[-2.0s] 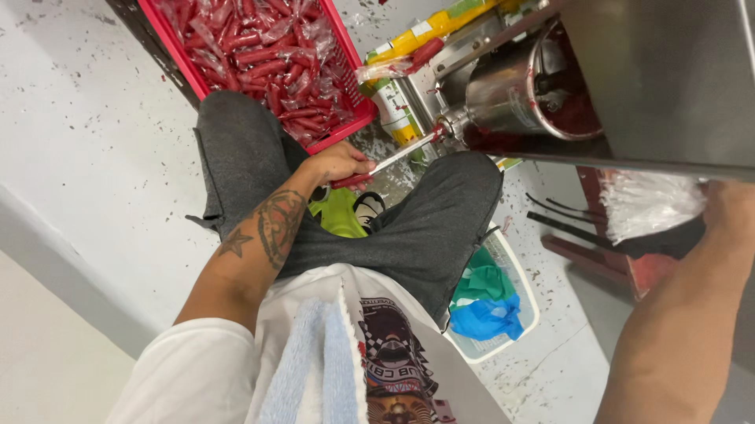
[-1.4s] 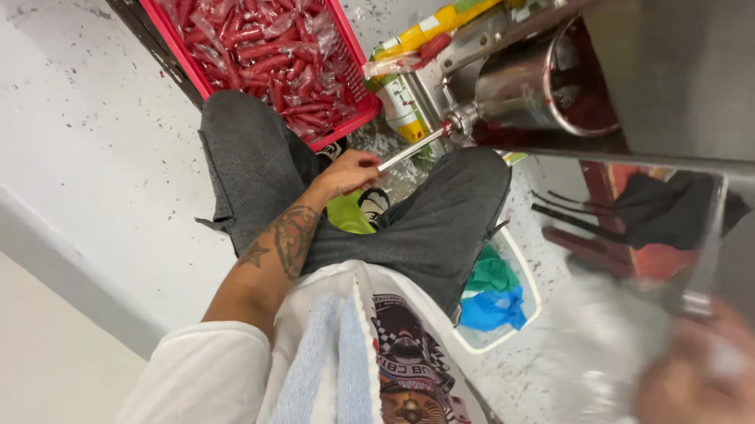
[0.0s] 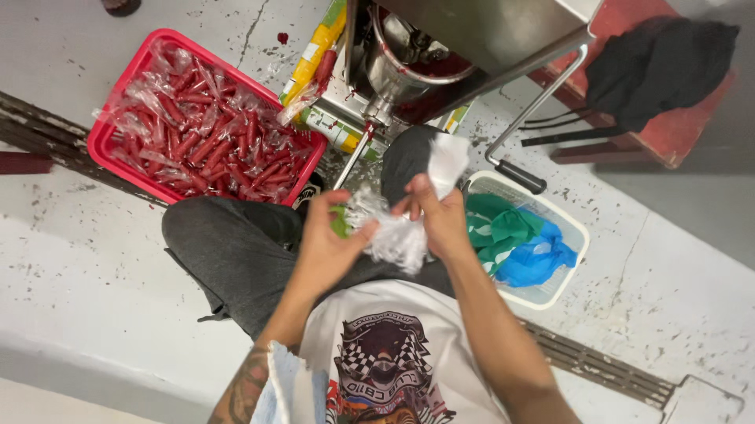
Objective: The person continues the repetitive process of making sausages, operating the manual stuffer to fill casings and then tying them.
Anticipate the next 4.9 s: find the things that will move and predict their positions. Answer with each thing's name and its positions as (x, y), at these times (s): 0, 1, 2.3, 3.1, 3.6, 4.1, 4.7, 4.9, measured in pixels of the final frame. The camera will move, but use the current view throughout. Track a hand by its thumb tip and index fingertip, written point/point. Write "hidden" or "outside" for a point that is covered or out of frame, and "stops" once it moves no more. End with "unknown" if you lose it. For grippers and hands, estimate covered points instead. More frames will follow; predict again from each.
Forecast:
bundle of white plastic casings: (415, 212) (429, 216) (430, 209) (482, 199) (513, 192) (532, 154) (432, 248) (408, 234)
metal stuffer crank with black grip: (528, 115) (528, 115) (528, 115) (546, 108) (555, 105) (562, 75) outside outside
clear sausage casing with red filling: (354, 210) (324, 200) (333, 190) (354, 155) (333, 206) (328, 214) (296, 184) hidden
left hand: (390, 238)/(364, 204) (335, 202)/(327, 201) (344, 195)/(342, 200) (368, 166)/(359, 173) (348, 190)/(345, 192) (342, 199)/(345, 198) (307, 197)/(299, 185) (366, 205)/(349, 186)
right hand: (414, 185)/(407, 205) (425, 190)/(434, 219) (430, 191)/(422, 202) unknown

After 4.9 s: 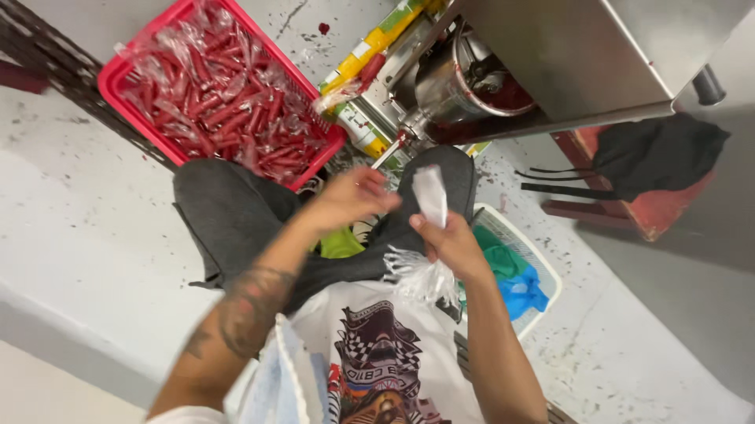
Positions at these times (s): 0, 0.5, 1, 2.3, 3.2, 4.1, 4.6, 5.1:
bundle of white plastic casings: (426, 245) (417, 238) (415, 234) (409, 237) (449, 234) (516, 239) (565, 299) (546, 281)
metal stuffer crank with black grip: (707, 85) (707, 85) hidden hidden hidden (585, 164) (598, 197) (591, 189)
clear sausage casing with red filling: hidden (394, 190) (381, 204) (386, 214) (325, 182) (368, 187) (347, 207) (345, 212)
left hand: (394, 207)/(376, 185) (397, 195)/(399, 192) (375, 191)/(380, 188) (385, 215)/(378, 208) (346, 206)/(349, 202) (387, 180)/(385, 186) (368, 195)/(369, 200) (366, 199)/(368, 205)
right hand: (414, 230)/(421, 242) (413, 217)/(417, 233) (403, 213)/(409, 206) (393, 227)/(401, 206) (444, 214)/(443, 206) (539, 210)/(549, 213) (581, 281)/(590, 270) (560, 264)/(574, 261)

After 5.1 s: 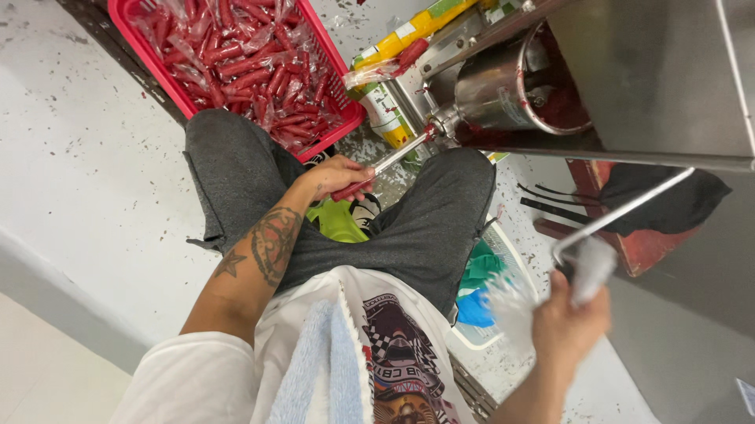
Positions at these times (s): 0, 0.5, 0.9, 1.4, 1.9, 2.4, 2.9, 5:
bundle of white plastic casings: (543, 294) (482, 260) (447, 251) (428, 238) (430, 232) (454, 226) (454, 229) (587, 363)
metal stuffer crank with black grip: (613, 214) (609, 191) (606, 173) (606, 173) (606, 173) (606, 173) (606, 173) (677, 252)
clear sausage casing with red filling: hidden hidden hidden hidden (422, 191) (333, 165) (350, 174) (344, 191)
left hand: (375, 179)/(374, 186) (366, 184)/(367, 186) (368, 149)/(349, 112) (435, 208)/(427, 187) (420, 184)/(425, 182) (331, 177)/(329, 171) (345, 184)/(346, 180) (364, 188)/(363, 185)
right hand: (559, 281)/(574, 280) (500, 236)/(496, 240) (445, 227)/(438, 248) (422, 215)/(423, 222) (427, 210)/(426, 223) (454, 196)/(455, 218) (460, 198)/(458, 219) (621, 401)/(630, 405)

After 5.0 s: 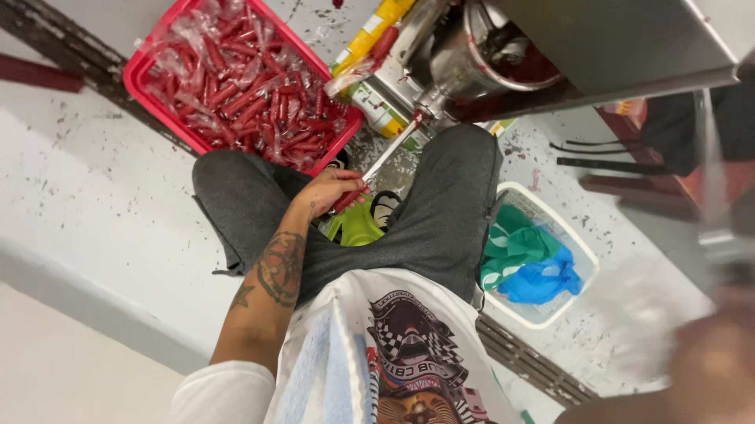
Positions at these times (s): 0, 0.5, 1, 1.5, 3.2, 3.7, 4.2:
bundle of white plastic casings: (637, 330) (455, 240) (425, 235) (462, 222) hidden hidden outside
metal stuffer crank with black grip: (712, 188) (617, 118) stops
clear sausage casing with red filling: hidden hidden (411, 175) (345, 165) (375, 166) (358, 183) (355, 186)
left hand: (367, 190)/(367, 186) (319, 152)/(313, 132) (414, 182)/(420, 179) (339, 184)/(336, 178) (394, 161)/(390, 168) (378, 172)/(376, 174) (372, 183)/(374, 180)
right hand: (684, 368)/(696, 372) (450, 211)/(450, 228) (421, 209)/(424, 221) (462, 188)/(467, 206) unknown

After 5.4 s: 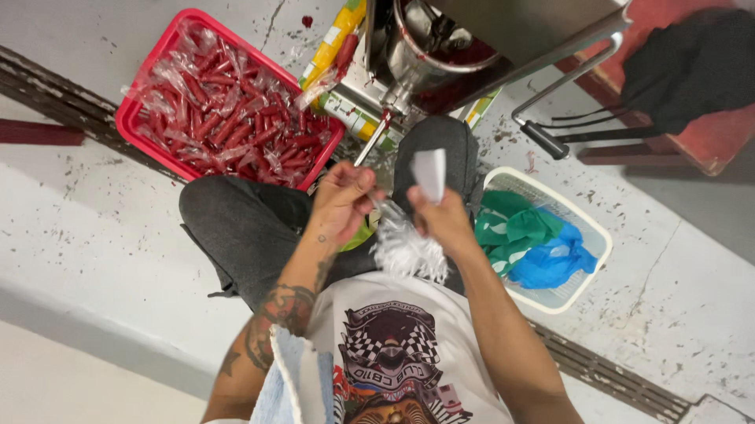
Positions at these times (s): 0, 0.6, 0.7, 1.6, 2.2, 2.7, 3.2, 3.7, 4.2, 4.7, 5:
bundle of white plastic casings: (416, 224) (442, 219) (442, 218) (502, 183) (491, 199) (578, 242) (634, 82) (561, 129) (700, 162) (425, 238) (421, 233)
metal stuffer crank with black grip: (559, 85) (559, 85) (559, 85) (578, 86) (563, 108) (603, 139) hidden hidden hidden outside outside
clear sausage casing with red filling: (377, 198) (331, 184) (331, 184) (357, 172) (356, 174) (356, 175) (353, 184) (337, 201) (341, 207) hidden hidden
left hand: (376, 183)/(365, 183) (327, 202)/(329, 193) (324, 202)/(325, 194) (366, 163)/(364, 173) (365, 182)/(355, 178) (367, 180)/(360, 189) (370, 177)/(370, 181) (355, 186)/(360, 192) (356, 200)/(363, 197) (351, 181)/(329, 152) (407, 194)/(400, 174)
right hand: (415, 195)/(421, 213) (438, 182)/(445, 204) (438, 182)/(445, 206) (527, 145)/(543, 129) (510, 188)/(526, 169) (635, 232)/(647, 222) (634, 97)/(639, 71) (604, 78)/(600, 62) outside (411, 208)/(419, 228) (406, 214)/(416, 215)

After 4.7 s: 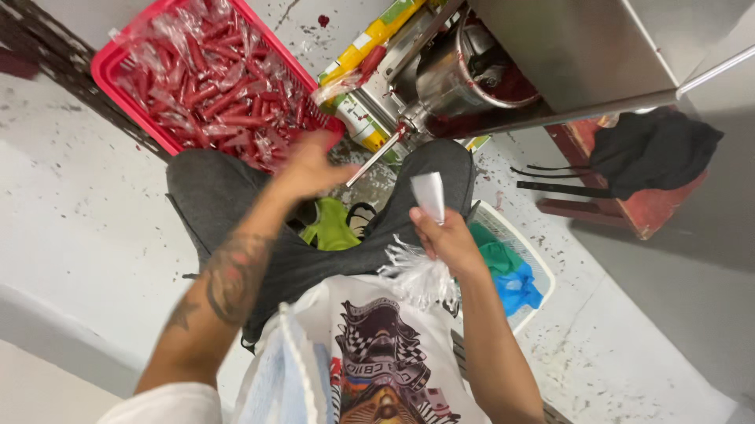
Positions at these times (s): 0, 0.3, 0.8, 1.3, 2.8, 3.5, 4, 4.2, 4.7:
bundle of white plastic casings: (425, 247) (422, 242) (439, 233) (445, 228) (523, 279) (450, 250) (415, 236) (423, 236) (447, 224)
metal stuffer crank with black grip: (717, 71) (717, 71) (717, 71) hidden (580, 175) (609, 145) (630, 124) stops
clear sausage casing with red filling: hidden (410, 198) (384, 208) (333, 185) (339, 201) (344, 192) hidden hidden hidden
clear sausage casing with red filling: hidden hidden hidden hidden hidden hidden hidden (409, 190) (334, 181)
left hand: (359, 181)/(339, 149) (414, 203)/(408, 183) (380, 201)/(364, 190) (326, 196)/(326, 191) (362, 189)/(358, 192) (357, 199)/(360, 200) (419, 198)/(408, 186) (410, 196)/(415, 186) (339, 195)/(336, 184)
right hand: (415, 217)/(420, 237) (412, 221)/(420, 224) (443, 200)/(444, 214) (443, 197)/(449, 211) (547, 248)/(550, 253) (454, 214)/(441, 217) (392, 220)/(407, 203) (421, 208)/(424, 221) (446, 188)/(451, 207)

